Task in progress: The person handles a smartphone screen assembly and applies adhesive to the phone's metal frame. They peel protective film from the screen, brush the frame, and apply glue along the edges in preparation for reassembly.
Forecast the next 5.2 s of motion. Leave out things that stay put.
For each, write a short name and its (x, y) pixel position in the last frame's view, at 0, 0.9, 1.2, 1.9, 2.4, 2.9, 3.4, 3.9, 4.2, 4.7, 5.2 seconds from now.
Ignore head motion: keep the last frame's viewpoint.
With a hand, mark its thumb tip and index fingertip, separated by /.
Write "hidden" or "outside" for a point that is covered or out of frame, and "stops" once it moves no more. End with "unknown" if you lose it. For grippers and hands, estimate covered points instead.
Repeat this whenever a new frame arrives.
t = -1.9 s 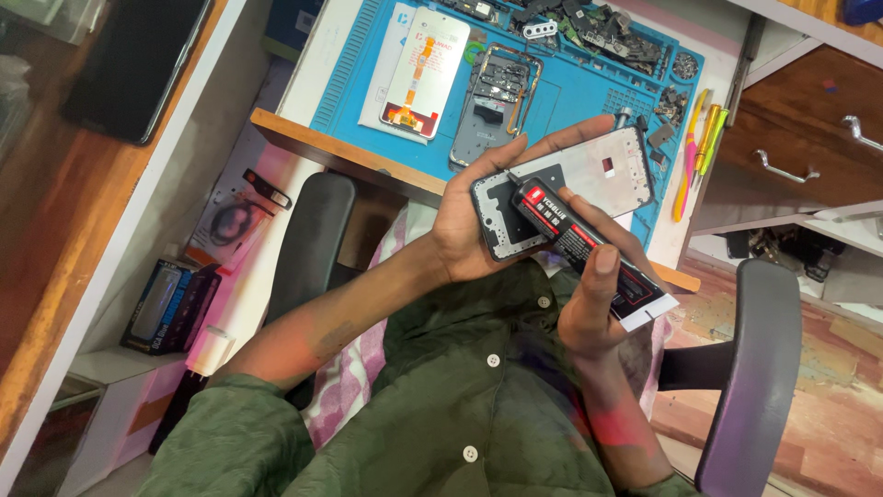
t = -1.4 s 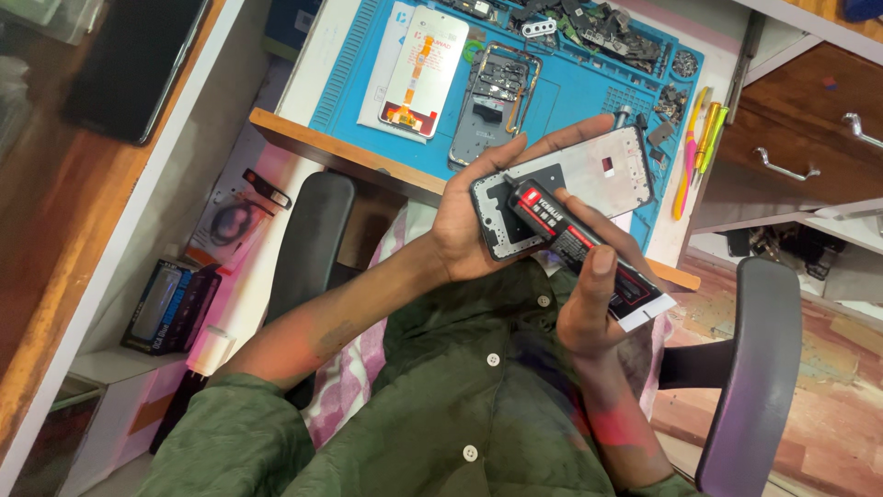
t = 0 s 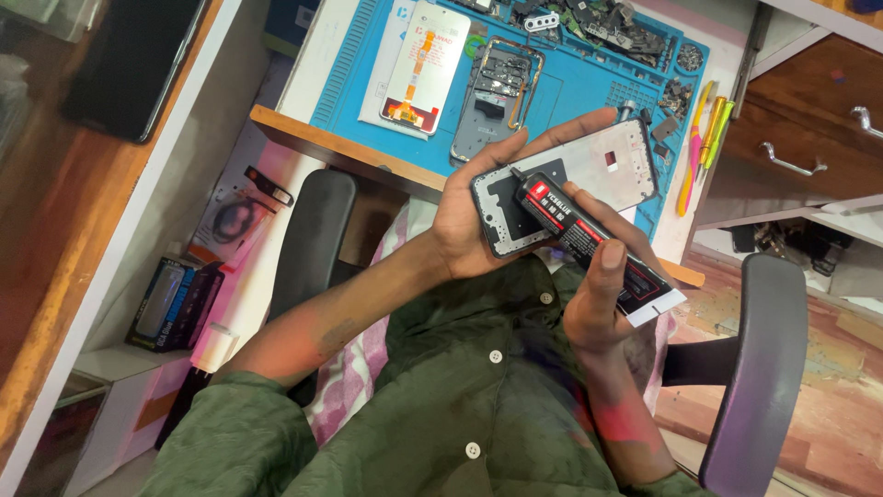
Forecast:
black and red glue tube: (595, 243) (610, 240) (609, 240) (611, 239) (628, 237) (620, 238) (632, 235) (638, 234) (641, 231) (636, 234) (634, 234)
right hand: (617, 247)/(592, 197) (631, 243)/(606, 193) (630, 245)/(606, 196) (633, 243)/(609, 195) (648, 242)/(625, 192) (643, 243)/(619, 194) (651, 237)/(630, 185) (659, 238)/(631, 192) (663, 235)/(637, 189) stops

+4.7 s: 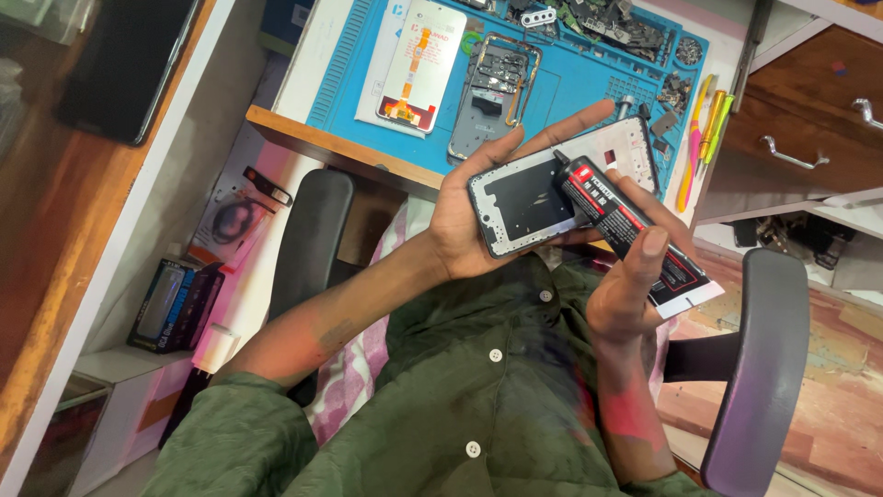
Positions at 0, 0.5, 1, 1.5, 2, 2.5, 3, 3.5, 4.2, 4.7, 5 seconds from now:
black and red glue tube: (635, 232) (632, 232) (648, 229) (645, 229) (654, 227) (655, 227) (651, 227) (661, 225) (666, 225) (678, 220) (677, 222)
right hand: (659, 237)/(633, 186) (657, 234)/(631, 182) (672, 234)/(648, 182) (669, 234)/(644, 183) (677, 232)/(655, 181) (677, 232)/(656, 181) (675, 235)/(651, 183) (683, 232)/(662, 181) (691, 227)/(671, 178) (702, 225)/(681, 176) (703, 224)/(682, 175)

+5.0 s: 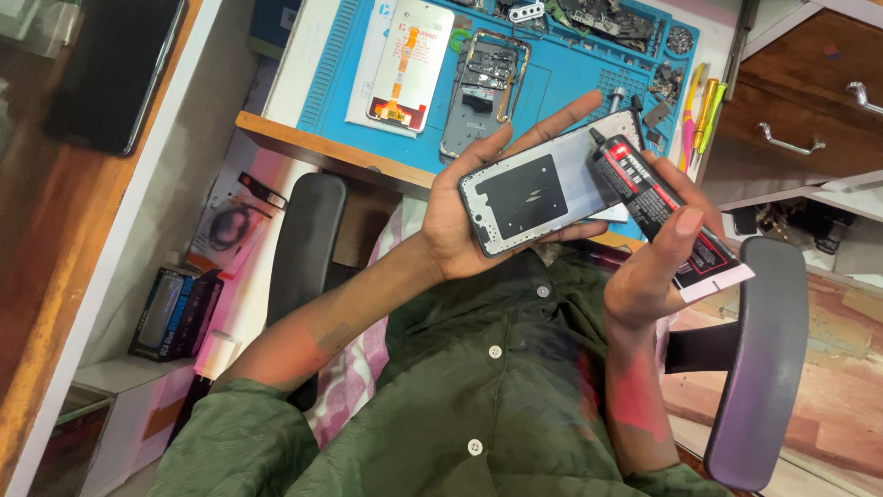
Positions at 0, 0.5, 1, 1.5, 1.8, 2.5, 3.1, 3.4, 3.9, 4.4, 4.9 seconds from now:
black and red glue tube: (666, 214) (674, 215) (676, 214) (686, 213) (689, 210) (693, 210) stops
right hand: (692, 215)/(670, 166) (700, 217)/(677, 167) (702, 219)/(682, 169) (713, 214)/(688, 164) (715, 214)/(692, 166) (722, 213)/(698, 163) (720, 210)/(693, 164) (724, 209)/(697, 164) (721, 209)/(695, 165) (730, 209)/(706, 160) (724, 206)/(700, 165)

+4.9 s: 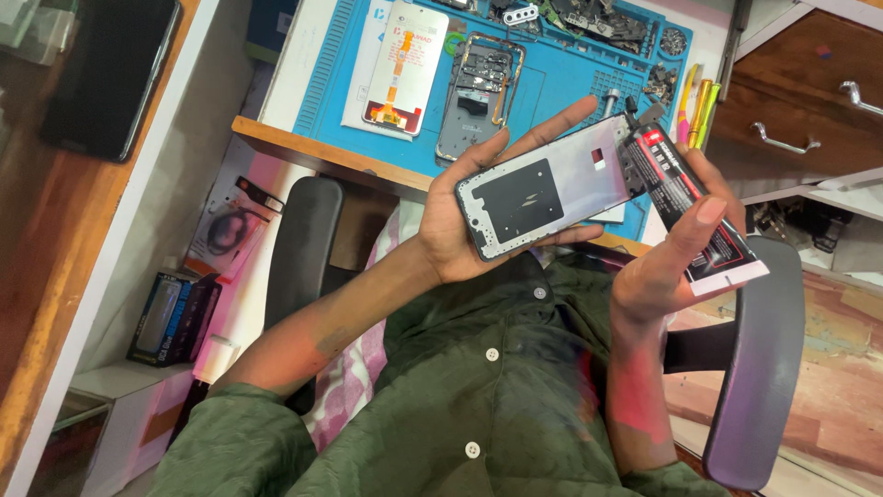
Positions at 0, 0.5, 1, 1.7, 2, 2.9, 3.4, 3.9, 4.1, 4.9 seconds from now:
silver metal phone frame: (549, 186) (548, 184) (526, 200) (534, 213) stops
black and red glue tube: (690, 206) (693, 209) (706, 216) (602, 222) (595, 218) (600, 222) (604, 220) (610, 221) (609, 221) (619, 220)
left hand: (499, 126)/(584, 104) (498, 123)/(581, 106) (533, 244)/(544, 91) (486, 135)/(564, 124) stops
right hand: (716, 204)/(693, 163) (721, 210)/(703, 164) (772, 233)/(718, 175) (624, 245)/(605, 180) (616, 237)/(601, 170) (620, 239)/(603, 177) (625, 238)/(606, 177) (630, 238)/(614, 172) (629, 239)/(615, 173) (638, 235)/(617, 177)

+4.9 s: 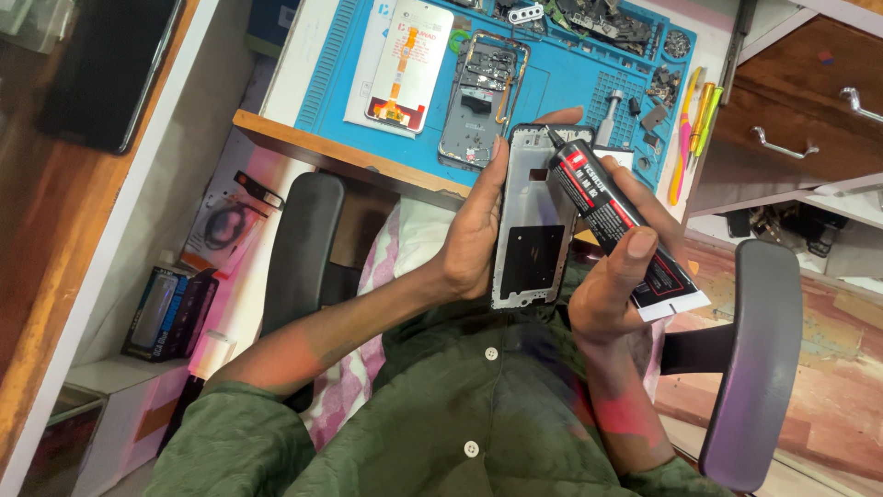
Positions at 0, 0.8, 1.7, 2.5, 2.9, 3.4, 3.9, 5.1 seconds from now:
black and red glue tube: (625, 222) (619, 221) (629, 221) (632, 221) (633, 219) (637, 221) (645, 219) (645, 222)
left hand: (498, 136)/(568, 129) (495, 138)/(570, 125) (495, 138)/(571, 128) (492, 134)/(568, 118) (492, 132)/(568, 122) (498, 133)/(570, 123) (494, 129)/(568, 117) (498, 133)/(578, 112)
right hand: (645, 237)/(623, 180) (639, 237)/(619, 181) (648, 238)/(636, 178) (653, 237)/(638, 179) (653, 237)/(637, 178) (655, 234)/(640, 178) (666, 233)/(652, 170) (666, 238)/(650, 177)

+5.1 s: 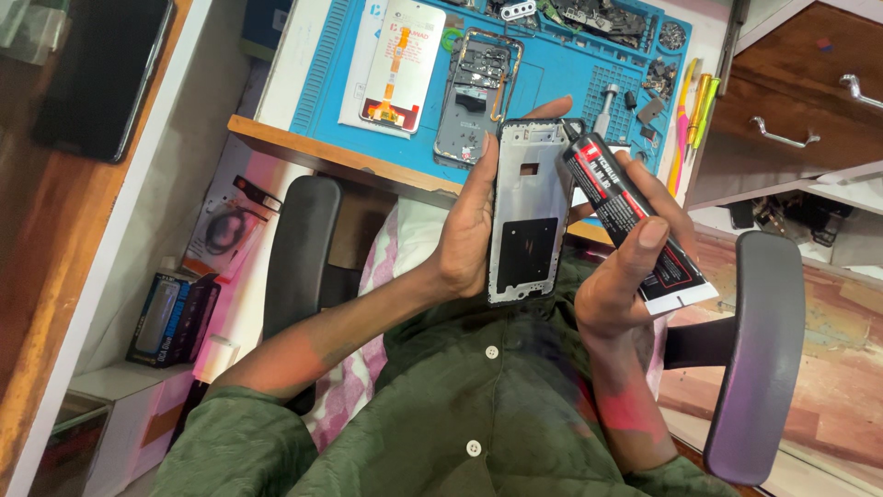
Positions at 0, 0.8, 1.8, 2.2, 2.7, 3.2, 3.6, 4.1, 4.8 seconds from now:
silver metal phone frame: (533, 210) (531, 211) (531, 208) (530, 208) (530, 209) (530, 207) (530, 207) (530, 205) (545, 195)
black and red glue tube: (635, 215) (636, 216) (646, 212) (643, 214) (642, 214) (641, 215) (641, 217) (644, 222) (668, 181)
left hand: (484, 129)/(564, 107) (485, 125)/(564, 104) (483, 131)/(560, 111) (483, 133)/(562, 109) (485, 135)/(559, 115) (485, 134)/(556, 112) (487, 136)/(561, 109) (484, 138)/(556, 115) (527, 241)/(471, 135)
right hand: (654, 232)/(640, 170) (658, 228)/(644, 171) (672, 223)/(658, 166) (665, 225)/(650, 169) (663, 221)/(649, 167) (662, 223)/(651, 172) (661, 226)/(652, 170) (663, 230)/(654, 175) (711, 206)/(678, 161)

